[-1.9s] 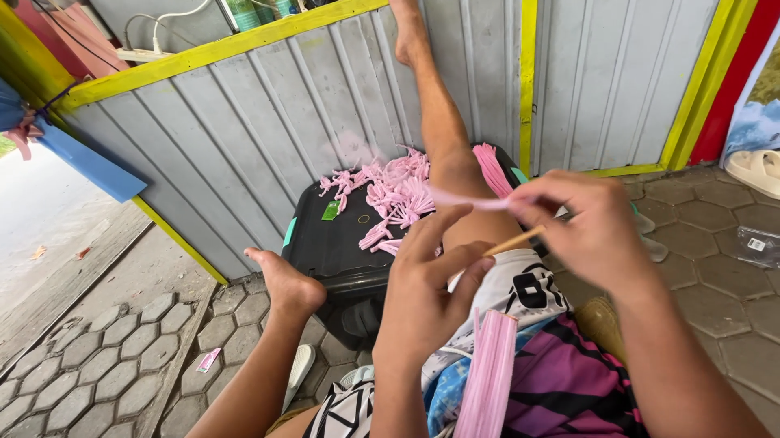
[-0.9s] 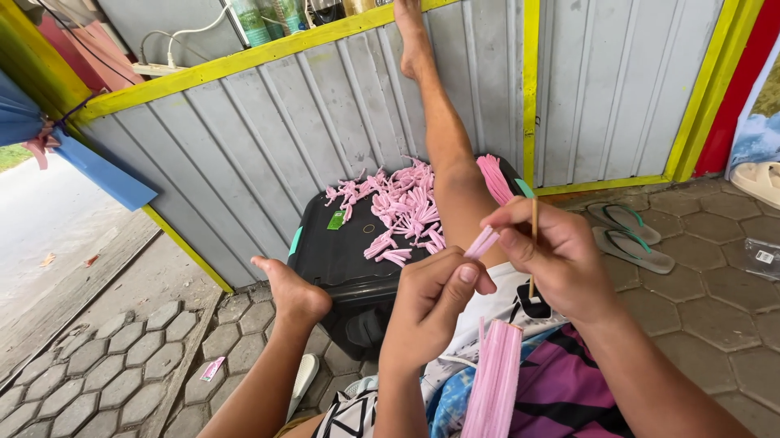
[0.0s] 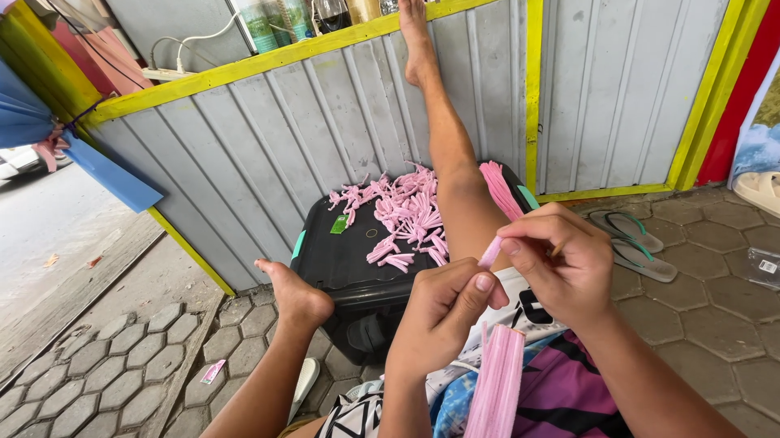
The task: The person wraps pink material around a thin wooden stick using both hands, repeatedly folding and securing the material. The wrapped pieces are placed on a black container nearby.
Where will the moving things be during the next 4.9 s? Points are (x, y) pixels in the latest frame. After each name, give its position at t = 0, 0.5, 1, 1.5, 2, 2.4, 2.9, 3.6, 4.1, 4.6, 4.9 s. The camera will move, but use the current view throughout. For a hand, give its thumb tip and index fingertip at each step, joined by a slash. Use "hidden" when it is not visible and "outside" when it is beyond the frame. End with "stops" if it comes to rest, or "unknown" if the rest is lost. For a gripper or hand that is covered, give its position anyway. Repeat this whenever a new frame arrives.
thin wooden stick: (548, 258) (550, 272) (507, 282) (473, 289) (491, 270) (521, 260) (527, 267) (544, 260) (480, 266) (435, 270) (486, 226)
small bunch of pink pipe cleaners: (489, 254) (493, 256) (341, 307) (304, 316) (462, 246) (466, 259) (466, 245) (481, 254) (441, 250) (396, 256) (534, 278)
left hand: (489, 275)/(502, 306) (493, 265)/(503, 277) (244, 289)/(270, 283) (169, 329)/(175, 316) (453, 259)/(465, 260) (455, 244)/(473, 259) (455, 239)/(471, 244) (473, 259)/(496, 272) (436, 238)/(454, 241) (368, 242)/(385, 233) (575, 314)/(597, 307)
right hand: (508, 238)/(503, 234) (505, 245)/(505, 252) (430, 317)/(424, 326) (443, 300)/(437, 300) (457, 262)/(463, 275) (475, 256)/(472, 253) (475, 248)/(472, 250) (484, 245)/(482, 244) (483, 220)/(477, 235) (443, 268)/(431, 276) (499, 258)/(492, 246)

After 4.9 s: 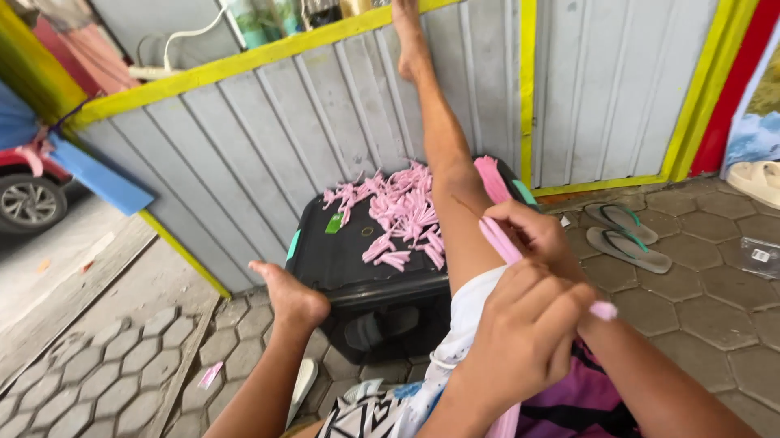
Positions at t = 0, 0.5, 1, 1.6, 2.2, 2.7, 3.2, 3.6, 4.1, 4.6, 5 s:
thin wooden stick: (481, 215) (456, 239) (480, 241) (491, 255) (547, 232) (506, 214) (515, 225) (499, 217) (443, 249) (444, 252) (454, 243)
small bunch of pink pipe cleaners: (530, 268) (335, 263) (397, 247) (450, 249) (502, 246) (494, 250) (490, 266) (446, 237) (390, 227) (399, 229) (442, 239)
left hand: (573, 304)/(595, 295) (274, 271)/(279, 270) (346, 237)/(345, 238) (437, 228)/(458, 235) (499, 245)/(516, 263) (492, 255)/(499, 283) (490, 268)/(504, 290) (452, 240)/(461, 249) (392, 222)/(404, 222) (404, 225)/(414, 225) (441, 235)/(451, 227)
right hand: (494, 248)/(488, 235) (446, 244)/(433, 240) (467, 250)/(464, 243) (483, 254)/(487, 270) (520, 223)/(521, 243) (500, 235)/(477, 242) (494, 248)/(490, 269) (486, 228)/(477, 233) (452, 244)/(438, 255) (450, 253)/(439, 256) (447, 241)/(465, 262)

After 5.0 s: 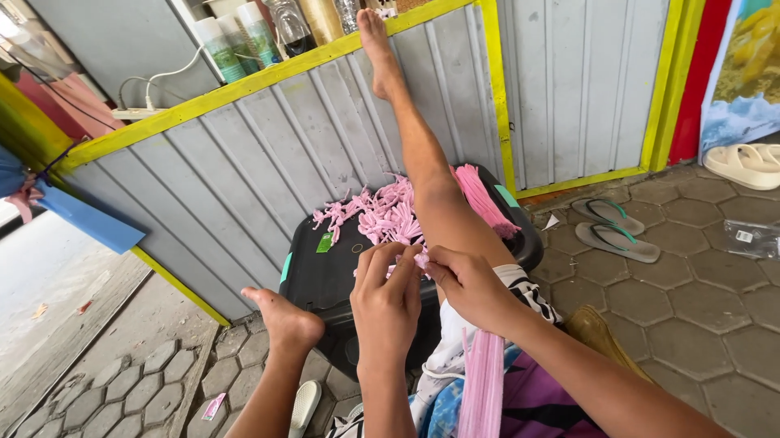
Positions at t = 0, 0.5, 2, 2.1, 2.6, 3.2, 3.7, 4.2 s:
thin wooden stick: (428, 264) (440, 253) (456, 250) (457, 250) (469, 244) (464, 261) (482, 311) (439, 328)
small bunch of pink pipe cleaners: (414, 262) (438, 261) (410, 261) (409, 261) (413, 264) (455, 278) (456, 299) (352, 247)
left hand: (411, 259)/(419, 250) (445, 268)/(452, 259) (402, 256)/(422, 267) (403, 257)/(423, 270) (421, 268)/(399, 228) (455, 282)/(454, 289) (453, 301)/(445, 319) (352, 258)/(371, 264)
right hand: (422, 262)/(441, 281) (450, 265)/(432, 264) (451, 261)/(437, 265) (451, 266)/(440, 266) (449, 262)/(446, 271) (455, 269)/(475, 286) (457, 287)/(484, 303) (461, 347)/(467, 345)

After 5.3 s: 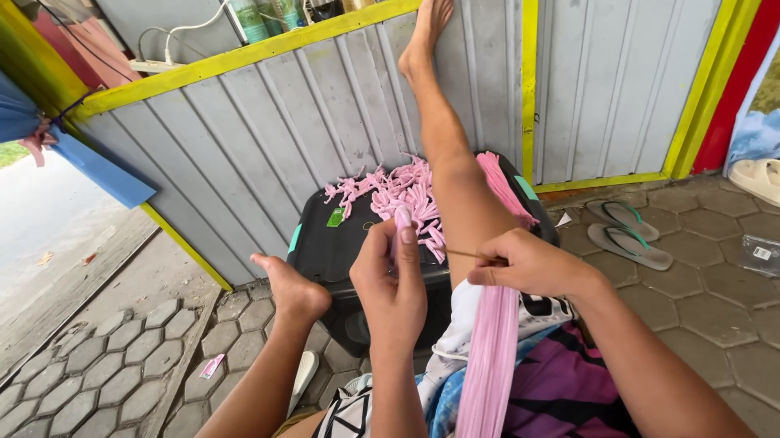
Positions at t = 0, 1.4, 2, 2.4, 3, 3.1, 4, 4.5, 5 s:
thin wooden stick: (478, 257) (528, 233) (512, 241) (506, 240) (494, 238) (493, 238) (472, 262) (489, 258) (499, 244)
small bunch of pink pipe cleaners: (403, 220) (407, 210) (416, 210) (404, 232) (444, 228) (451, 226) (430, 221) (450, 220) (485, 232)
single pink pipe cleaner: hidden (495, 296) (473, 298) (459, 311) (512, 256) (524, 285) (468, 270) (480, 258) (496, 214)
left hand: (399, 230)/(416, 232) (407, 222)/(424, 229) (417, 217)/(429, 213) (261, 248)/(311, 247) (461, 225)/(449, 224) (465, 225)/(451, 224) (239, 231)/(304, 248) (240, 248)/(294, 262) (477, 227)/(483, 227)
right hand: (467, 278)/(493, 285) (504, 247)/(506, 251) (484, 251)/(502, 269) (459, 244)/(456, 260) (461, 241)/(462, 253) (458, 244)/(470, 263) (445, 258)/(452, 281) (461, 249)/(480, 275) (493, 212)/(489, 221)

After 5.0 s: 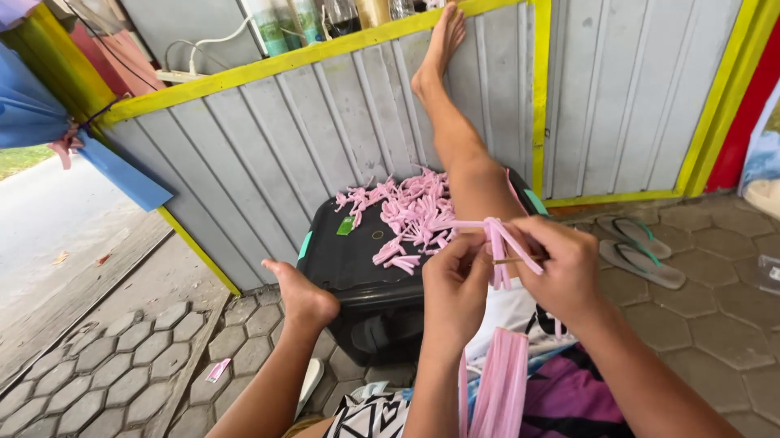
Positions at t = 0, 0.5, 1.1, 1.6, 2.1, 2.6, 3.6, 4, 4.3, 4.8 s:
thin wooden stick: (514, 260) (507, 303) (540, 302) (538, 260) (602, 239) (614, 234) (637, 222) (728, 237) (692, 204) (510, 291)
small bunch of pink pipe cleaners: (500, 248) (501, 271) (493, 280) (421, 231) (366, 251) (447, 252) hidden hidden hidden hidden
single pink pipe cleaner: (512, 231) (492, 247) (489, 258) (482, 246) (431, 249) (497, 289) (499, 252) (585, 233) (548, 220) (532, 210)
left hand: (492, 244)/(498, 243) (499, 244)/(502, 288) (491, 265)/(510, 290) (423, 224)/(444, 243) (349, 235)/(373, 227) (461, 252)/(476, 251) (547, 288)/(501, 227) (520, 268)/(518, 262) (485, 263)/(488, 270) (474, 259)/(468, 283)
right hand: (508, 229)/(505, 238) (499, 247)/(487, 236) (502, 257)/(488, 245) (498, 253)/(488, 228) (543, 243)/(519, 230) (528, 226)/(524, 222) (586, 194)/(582, 201) (688, 186)/(685, 192) (622, 179)/(623, 177) (490, 252)/(481, 240)

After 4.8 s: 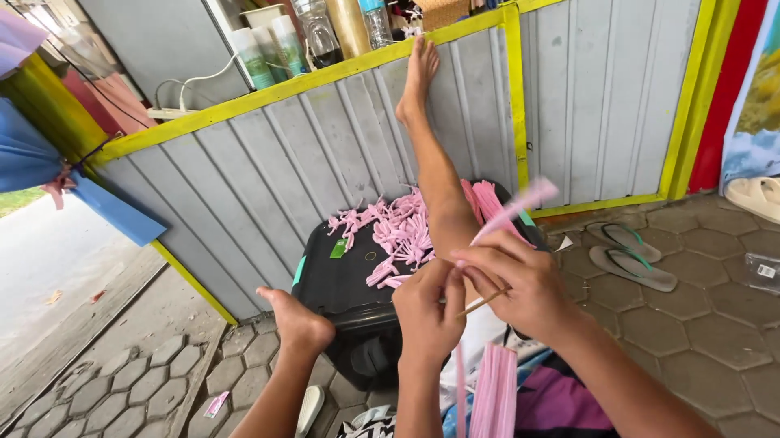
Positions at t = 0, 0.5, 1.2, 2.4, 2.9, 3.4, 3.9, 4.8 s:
thin wooden stick: (485, 301) (482, 312) (500, 297) (492, 313) (483, 270) (492, 270) (511, 298) (517, 272)
small bunch of pink pipe cleaners: hidden hidden hidden (448, 287) (433, 271) (415, 275) (401, 265) (445, 273)
single pink pipe cleaner: (497, 223) (512, 237) (511, 245) (489, 243) (475, 248) (473, 242) (438, 252) (473, 248)
left hand: (451, 271)/(448, 295) (451, 277)/(453, 291) (439, 268)/(452, 266) (456, 284)/(458, 281) (440, 267)/(443, 265) (435, 264)/(440, 260) (399, 262)/(401, 255) (459, 264)/(451, 276)
right hand: (465, 264)/(455, 254) (461, 274)/(457, 274) (463, 270)/(457, 268) (459, 270)/(454, 277) (466, 252)/(463, 248) (474, 262)/(471, 257) (491, 297)/(519, 302) (498, 242)/(506, 198)

